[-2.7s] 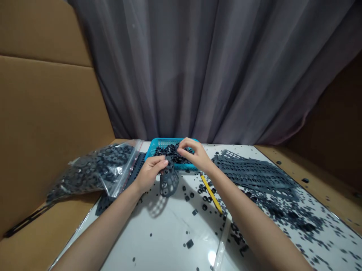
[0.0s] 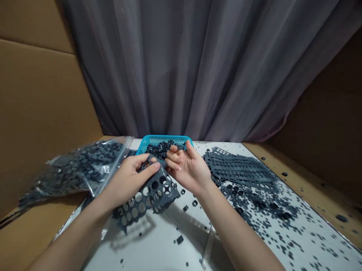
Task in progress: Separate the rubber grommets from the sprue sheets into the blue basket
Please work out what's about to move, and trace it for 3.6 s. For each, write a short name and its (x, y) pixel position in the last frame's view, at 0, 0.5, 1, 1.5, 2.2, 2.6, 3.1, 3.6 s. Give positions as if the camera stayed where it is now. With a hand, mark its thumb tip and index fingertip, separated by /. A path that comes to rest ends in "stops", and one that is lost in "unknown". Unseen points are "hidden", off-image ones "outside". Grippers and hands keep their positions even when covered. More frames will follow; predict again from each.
black perforated rubber sprue sheet: (148, 194) (151, 188) (161, 192) (164, 187) (157, 187) (154, 187) (166, 196) (157, 199)
left hand: (161, 163)/(157, 171) (162, 165)/(155, 173) (165, 163)/(161, 172) (162, 164)/(159, 173) (165, 169)/(159, 173) (166, 163)/(158, 169) (167, 166)/(160, 183) (164, 162)/(159, 179)
right hand: (186, 139)/(176, 150) (159, 167)/(169, 171) (164, 159)/(167, 165) (180, 146)/(179, 153) (167, 167)/(171, 161) (165, 166)/(171, 167) (163, 177)/(171, 174) (163, 167)/(171, 176)

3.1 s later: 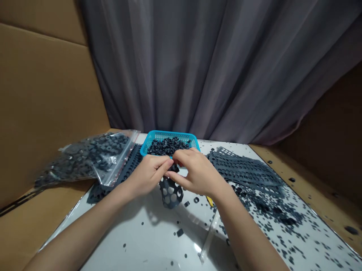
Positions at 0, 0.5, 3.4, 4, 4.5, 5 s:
black perforated rubber sprue sheet: (170, 190) (162, 191) (164, 183) (167, 175) (173, 184) (169, 186)
left hand: (173, 160)/(164, 176) (170, 156)/(164, 172) (172, 159)/(170, 151) (170, 161)/(168, 167) (171, 153)/(164, 168) unknown
right hand: (168, 171)/(176, 169) (169, 161)/(176, 170) unknown

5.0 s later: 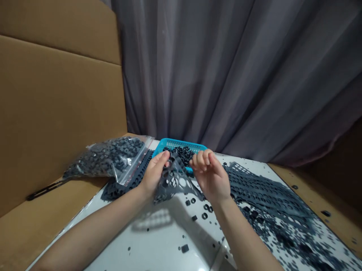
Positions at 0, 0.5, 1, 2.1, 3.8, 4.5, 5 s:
black perforated rubber sprue sheet: (179, 193) (175, 195) (170, 191) (179, 182) (180, 187) (188, 184) (161, 174)
right hand: (208, 151)/(207, 165) (178, 174)/(188, 178) (183, 165)/(187, 174) (195, 162)/(196, 158) (185, 164)/(187, 167) (200, 147)/(199, 156) (209, 149)/(198, 160)

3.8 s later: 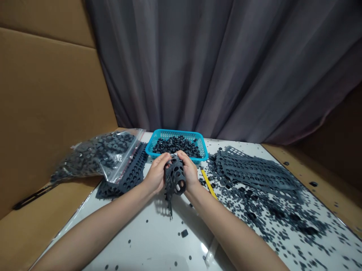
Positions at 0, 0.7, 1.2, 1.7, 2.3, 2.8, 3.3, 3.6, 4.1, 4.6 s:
black perforated rubber sprue sheet: (174, 179) (181, 176) (151, 169) (162, 174) (167, 177) (173, 184) (175, 182) (173, 172) (161, 176) (164, 178)
left hand: (173, 154)/(169, 160) (167, 149)/(164, 161) (144, 133)/(146, 140) (165, 146)/(164, 147) (172, 156)/(174, 155) (178, 156)/(168, 171) (170, 151)/(163, 162) (165, 148)/(157, 162) (171, 151)/(172, 147) (174, 152)/(175, 157)
right hand: (178, 155)/(181, 158) (192, 135)/(192, 145) (201, 136)/(190, 149) (193, 150)/(192, 149) (173, 162)/(178, 158) (173, 162)/(175, 173) unknown

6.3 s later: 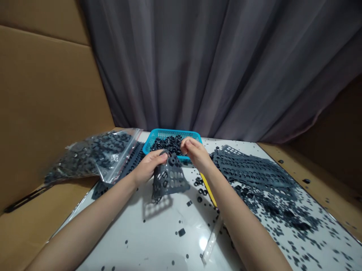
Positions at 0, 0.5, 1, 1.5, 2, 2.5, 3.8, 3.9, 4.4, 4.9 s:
black perforated rubber sprue sheet: (169, 178) (164, 178) (168, 179) (168, 180) (168, 173) (169, 179) (168, 163) (167, 170) (165, 176) (165, 182)
left hand: (168, 155)/(165, 163) (172, 153)/(166, 160) (173, 158)/(168, 166) (171, 159)/(165, 170) (167, 157)/(162, 168) (175, 161)/(178, 160) (163, 146)/(163, 156) (161, 146)/(161, 156) (170, 157)/(162, 173) (170, 157)/(171, 166)
right hand: (186, 141)/(185, 148) (186, 144)/(184, 149) (173, 160)/(181, 161) (172, 154)/(177, 161) (181, 144)/(180, 151) (191, 148)/(190, 144) (184, 142)/(187, 154) (191, 138)/(192, 150) (168, 166)/(177, 168) (175, 153)/(179, 162)

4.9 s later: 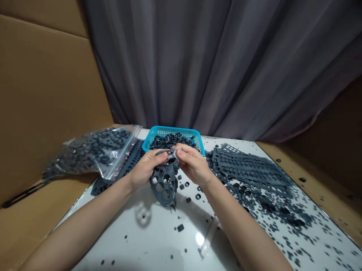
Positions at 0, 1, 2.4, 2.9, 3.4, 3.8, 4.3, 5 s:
black perforated rubber sprue sheet: (165, 179) (173, 171) (171, 179) (169, 179) (166, 189) (174, 178) stops
left hand: (171, 154)/(172, 163) (177, 159)/(180, 154) (170, 151)/(164, 165) (170, 148)/(165, 162) (178, 163)/(169, 173) (169, 152)/(168, 162) (175, 156)/(167, 161) (174, 154)/(173, 155)
right hand: (176, 150)/(179, 159) (191, 140)/(189, 140) (176, 152)/(180, 161) (190, 142)/(192, 149) (173, 158)/(180, 165) (195, 135)/(196, 147) (188, 149)/(188, 146) (177, 157)/(180, 156)

